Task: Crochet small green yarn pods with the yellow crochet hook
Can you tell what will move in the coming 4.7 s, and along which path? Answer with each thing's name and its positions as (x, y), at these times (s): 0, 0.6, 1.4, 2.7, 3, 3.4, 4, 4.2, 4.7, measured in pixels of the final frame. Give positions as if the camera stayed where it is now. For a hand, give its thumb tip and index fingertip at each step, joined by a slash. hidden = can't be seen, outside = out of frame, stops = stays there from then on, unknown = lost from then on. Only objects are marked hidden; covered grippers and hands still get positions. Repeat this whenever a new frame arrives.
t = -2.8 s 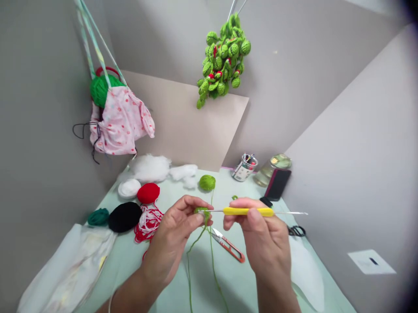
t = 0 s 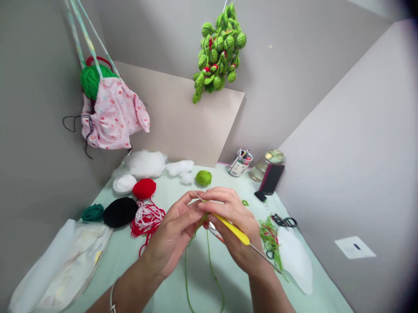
yellow crochet hook: (231, 228) (242, 213) (230, 224) (236, 223) (235, 226) (241, 231) (239, 208) (237, 207) (241, 204)
small green crochet pod: (203, 216) (213, 204) (200, 215) (207, 210) (204, 210) (209, 214) (202, 205) (202, 207) (204, 212)
left hand: (208, 204)/(209, 196) (181, 187)/(176, 211) (188, 217)/(191, 232) (206, 212)/(198, 177) (204, 214)/(196, 178) (209, 218)/(210, 181) (204, 209)/(196, 173) (204, 211)/(197, 172) (205, 217)/(203, 176)
right hand: (209, 214)/(195, 208) (219, 200)/(215, 201) (204, 207)/(201, 208) (213, 204)/(207, 201) (212, 209)/(207, 202) (217, 211)/(210, 204) (223, 202)/(217, 199) (222, 203)/(215, 202) (221, 203)/(216, 204)

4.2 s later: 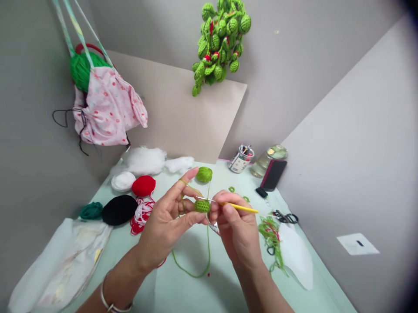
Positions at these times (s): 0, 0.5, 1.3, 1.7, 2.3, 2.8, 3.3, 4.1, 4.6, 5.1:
yellow crochet hook: (240, 207) (244, 203) (247, 195) (259, 205) (268, 230) (273, 246) (272, 249) (269, 239) (264, 234) (249, 278)
small green crochet pod: (202, 206) (204, 211) (206, 214) (205, 216) (205, 212) (206, 214) (204, 215) (200, 216) (202, 216) (208, 217)
left hand: (205, 211)/(197, 170) (206, 217)/(204, 173) (209, 220)/(208, 178) (205, 219)/(218, 187) (205, 212)/(210, 183) (207, 213)/(209, 188) (207, 213)/(208, 184) (200, 212)/(207, 186) (204, 214)/(203, 189) (218, 221)/(204, 182)
right hand: (224, 203)/(216, 201) (223, 202)/(217, 203) (236, 196)/(225, 202) (238, 209)/(225, 212) (236, 221)/(221, 218) (240, 227)/(226, 222) (241, 229)/(225, 224) (237, 227)/(225, 225) (228, 222)/(219, 225) (219, 231)/(208, 226)

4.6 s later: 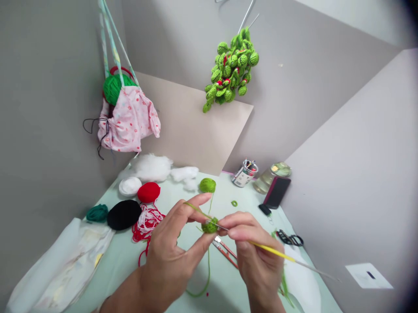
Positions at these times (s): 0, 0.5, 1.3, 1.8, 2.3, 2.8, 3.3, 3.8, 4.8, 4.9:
yellow crochet hook: (270, 250) (255, 292) (273, 254) (271, 226) (263, 257) (278, 237) (263, 229) (262, 220) (272, 238) (273, 248)
small green crochet pod: (210, 227) (216, 228) (218, 225) (214, 225) (219, 225) (213, 222) (219, 227) (213, 227) (211, 234) (211, 233)
left hand: (211, 225)/(213, 200) (225, 232)/(212, 194) (224, 225)/(212, 195) (221, 224)/(215, 198) (226, 223)/(222, 200) (217, 220)/(219, 200) (225, 232)/(220, 200) (218, 230)/(221, 202) (208, 232)/(226, 214) (207, 230)/(224, 212)
right hand: (235, 235)/(227, 236) (225, 244)/(217, 237) (240, 232)/(234, 226) (253, 219)/(243, 220) (228, 226)/(221, 221) (248, 224)/(239, 220) (236, 222)/(225, 221) (242, 219)/(232, 219) (240, 235)/(230, 238) (233, 242)/(224, 242)

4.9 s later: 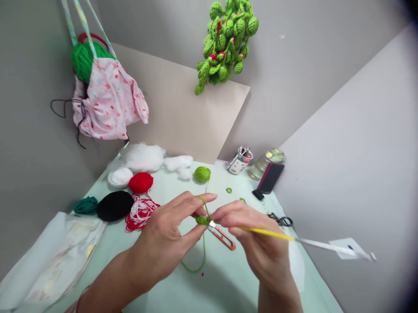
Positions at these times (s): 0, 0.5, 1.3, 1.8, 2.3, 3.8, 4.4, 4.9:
yellow crochet hook: (266, 232) (268, 207) (258, 200) (274, 225) (269, 246) (230, 279) (279, 253) (269, 211)
small green crochet pod: (203, 220) (208, 223) (209, 228) (206, 230) (209, 229) (210, 218) (207, 216) (206, 221)
left hand: (200, 217)/(217, 199) (209, 223)/(216, 218) (205, 227)/(221, 217) (203, 227)/(228, 217) (203, 226)/(229, 214) (213, 221)/(203, 186) (213, 216)/(211, 183) (212, 223)/(212, 187)
right hand: (226, 228)/(217, 229) (251, 212)/(239, 217) (249, 205)/(238, 214) (247, 232)/(230, 234) (230, 238)/(218, 248) (214, 227)/(202, 222) (241, 230)/(229, 219) (252, 206)/(237, 212)

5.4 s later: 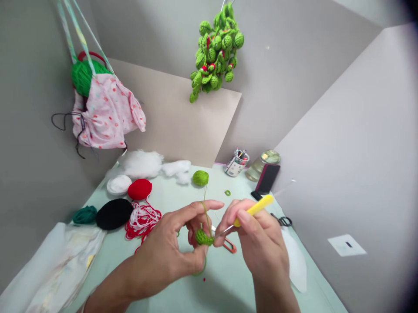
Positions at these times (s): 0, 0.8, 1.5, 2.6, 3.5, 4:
yellow crochet hook: (253, 210) (259, 219) (256, 234) (259, 202) (257, 207) (258, 228)
small green crochet pod: (204, 237) (208, 224) (205, 219) (205, 223) (205, 231) (204, 230)
left hand: (204, 247)/(224, 205) (208, 220)/(209, 185) (206, 213)/(196, 177) (205, 218)/(214, 196) (213, 233)/(222, 218) (207, 228)/(222, 206)
right hand: (239, 210)/(227, 226) (231, 217)/(221, 215) (225, 219)/(214, 216) (245, 201)/(235, 208) (240, 213)/(229, 219) (228, 228)/(216, 233)

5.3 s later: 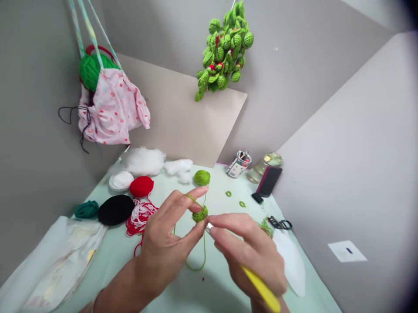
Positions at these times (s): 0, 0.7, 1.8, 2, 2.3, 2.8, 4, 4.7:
yellow crochet hook: (256, 282) (238, 273) (269, 219) (257, 212) (257, 255) (268, 210) (215, 236) (207, 241)
small green crochet pod: (200, 214) (208, 218) (206, 219) (212, 226) (215, 221) (208, 221) (198, 249) (187, 250)
left hand: (204, 212)/(212, 192) (219, 223)/(210, 190) (215, 222)/(213, 194) (220, 226)/(218, 194) (223, 217)/(224, 198) (211, 217)/(220, 203) (193, 246)/(192, 228) (184, 239)/(181, 220)
right hand: (218, 236)/(205, 232) (217, 228)/(205, 224) (253, 213)/(241, 216) (241, 211)/(228, 217) (226, 222)/(218, 216) (253, 205)/(239, 210) (200, 241)/(200, 239) (189, 244)/(191, 240)

